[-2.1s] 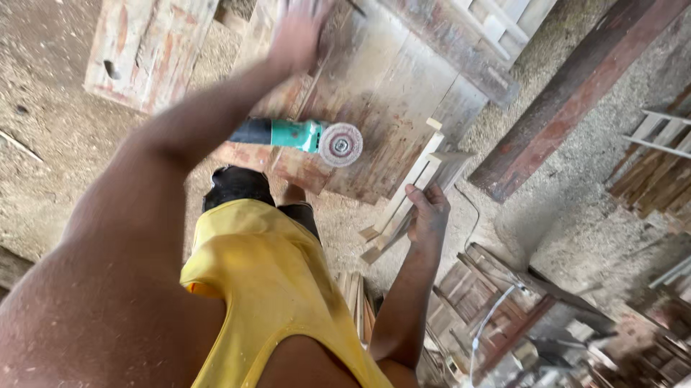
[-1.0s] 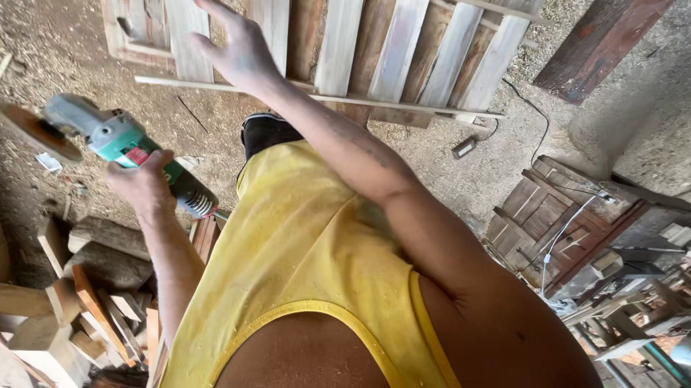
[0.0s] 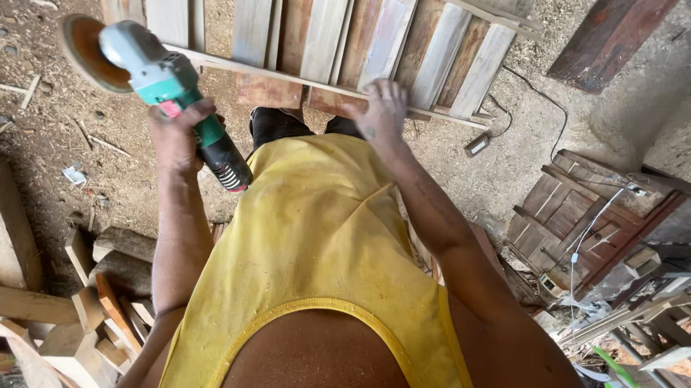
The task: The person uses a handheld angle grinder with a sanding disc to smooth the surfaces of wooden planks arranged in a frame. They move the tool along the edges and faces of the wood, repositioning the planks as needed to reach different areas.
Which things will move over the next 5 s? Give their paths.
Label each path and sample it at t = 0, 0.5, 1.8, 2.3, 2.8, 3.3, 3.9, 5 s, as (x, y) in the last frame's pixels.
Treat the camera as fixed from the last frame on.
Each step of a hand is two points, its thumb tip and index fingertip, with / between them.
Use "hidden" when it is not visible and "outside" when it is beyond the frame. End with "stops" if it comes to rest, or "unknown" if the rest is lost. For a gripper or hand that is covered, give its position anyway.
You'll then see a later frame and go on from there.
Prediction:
teal angle grinder with sanding disc: (173, 95) (197, 55) (312, 17) (342, 38) (347, 43) (350, 6) outside (340, 46)
left hand: (209, 102)/(191, 88) (150, 69)/(231, 54) (305, 53)/outside (313, 54)/(341, 6) (320, 55)/(350, 9) (321, 25)/outside (313, 18)/outside (312, 57)/(342, 18)
right hand: (341, 111)/(359, 94) (255, 166)/(249, 152) (393, 90)/(410, 80) (397, 71)/(409, 68) (397, 67)/(405, 53) (399, 68)/(404, 57) stops

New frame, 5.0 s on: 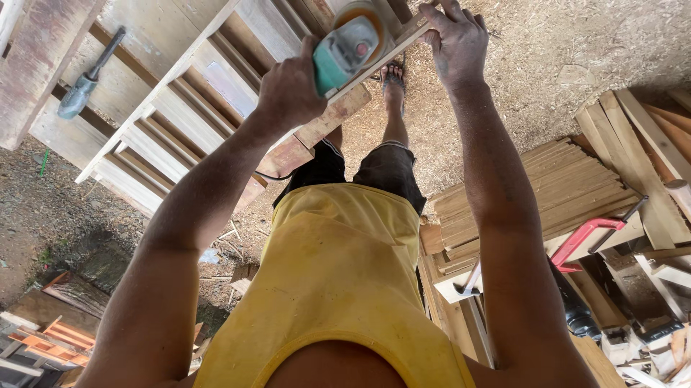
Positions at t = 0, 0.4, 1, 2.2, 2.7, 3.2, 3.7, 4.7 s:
teal angle grinder with sanding disc: (333, 65) (294, 73) (259, 54) (305, 97) (276, 120) (260, 122) (208, 110) (277, 115)
left hand: (314, 95)/(316, 41) (297, 95)/(281, 48) (252, 87)/(231, 38) (287, 122)/(289, 77) (264, 139)/(260, 99) (261, 144)/(245, 105) (230, 129)/(194, 91) (265, 140)/(256, 98)
right hand: (418, 29)/(422, 11) (428, 45)/(433, 16) (436, 42)/(442, 19) (452, 28)/(454, 7) (454, 27)/(459, 5) (412, 40)/(447, 11) (332, 186)/(341, 182) (357, 106)/(373, 70)

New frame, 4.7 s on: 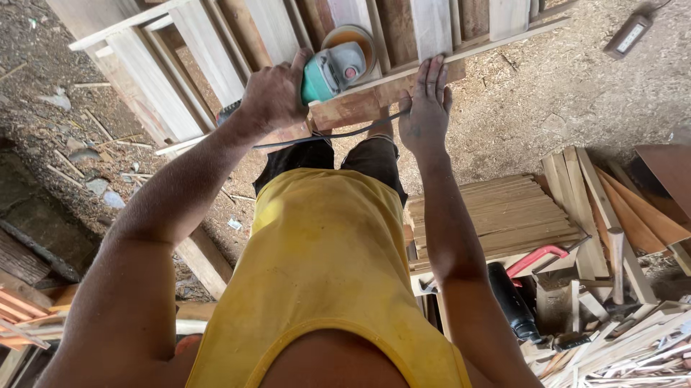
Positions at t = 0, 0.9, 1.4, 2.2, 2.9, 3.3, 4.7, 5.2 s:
teal angle grinder with sanding disc: (320, 78) (302, 18) (315, 12) (316, 60) (319, 70) (342, 71) (349, 72) (285, 82)
left hand: (298, 100)/(305, 52) (284, 53)/outside (295, 51)/outside (297, 77)/(299, 25) (303, 86)/(309, 36) (317, 91)/(330, 44) (321, 89)/(335, 45) (283, 101)/(280, 56)
right hand: (403, 91)/(428, 61) (411, 93)/(431, 61) (413, 92)/(434, 60) (414, 90)/(433, 57) (416, 88)/(434, 53) (414, 93)/(430, 56) (421, 97)/(436, 63) (384, 120)/(394, 91)

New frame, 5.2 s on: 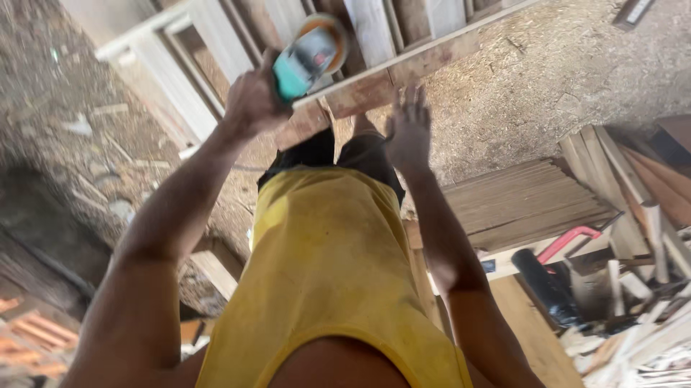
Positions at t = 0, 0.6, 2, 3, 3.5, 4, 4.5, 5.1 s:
teal angle grinder with sanding disc: (292, 73) (331, 51) (295, 9) (302, 60) (317, 49) (292, 31) (275, 78) (266, 59)
left hand: (290, 93)/(287, 47) (305, 76)/(320, 16) (280, 43)/outside (269, 79)/(282, 32) (288, 71)/(298, 11) (270, 58)/(276, 6) (264, 96)/(269, 55) (248, 85)/(255, 39)
right hand: (392, 110)/(402, 80) (384, 85)/(404, 54) (389, 88)/(408, 58) (391, 89)/(408, 57) (392, 90)/(408, 56) (392, 91)/(411, 55) (347, 104)/(361, 73) (356, 109)/(368, 77)

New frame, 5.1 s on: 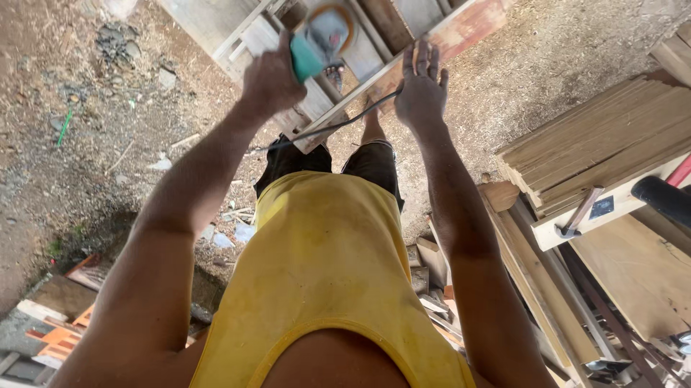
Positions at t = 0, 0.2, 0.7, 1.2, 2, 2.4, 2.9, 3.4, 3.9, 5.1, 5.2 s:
teal angle grinder with sanding disc: (307, 54) (304, 26) (321, 78) (334, 75) (309, 48) (309, 46) (338, 56) (311, 90) (300, 108) (280, 55) (289, 65)
left hand: (295, 86)/(292, 37) (291, 56)/outside (302, 102)/(302, 50) (317, 102)/(321, 53) (295, 76)/(292, 23) (299, 78)/(298, 41) (322, 81)/(319, 28) (301, 115)/(291, 65) (293, 126)/(287, 84) (264, 84)/(257, 36) (274, 96)/(274, 53)
right hand: (406, 81)/(413, 43) (408, 80)/(414, 43) (411, 78)/(417, 40) (411, 79)/(419, 40) (416, 83)/(421, 43) (417, 84)/(424, 43) (420, 83)/(425, 42) (403, 91)/(406, 51) (401, 89)/(404, 50) (400, 101)/(407, 58) (403, 100)/(407, 58)

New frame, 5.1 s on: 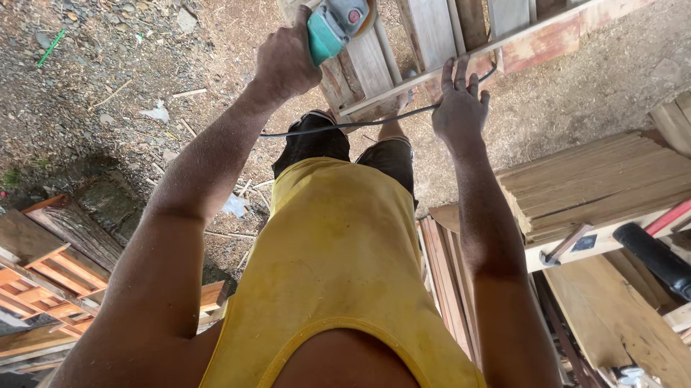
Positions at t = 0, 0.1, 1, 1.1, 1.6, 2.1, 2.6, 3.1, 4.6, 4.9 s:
teal angle grinder with sanding disc: (325, 37) (332, 48) (312, 52) (325, 89) (335, 76) (242, 84) (234, 124) (265, 133) (329, 88) (320, 62)
pale slatted wooden frame: (497, 11) (497, 11) (497, 11) (497, 11) (497, 11) (497, 11) outside outside outside outside
left hand: (304, 65)/(304, 14) (312, 78)/(319, 34) (300, 83)/(298, 38) (308, 107)/(311, 66) (320, 96)/(318, 53) (273, 96)/(242, 69) (270, 119)/(238, 113) (297, 127)/(263, 131) (349, 108)/(312, 100) (338, 79)/(300, 75)
right hand: (437, 100)/(451, 56) (440, 99)/(451, 57) (444, 95)/(453, 48) (444, 95)/(452, 49) (442, 93)/(451, 55) (471, 60)/(492, 21) outside outside outside outside

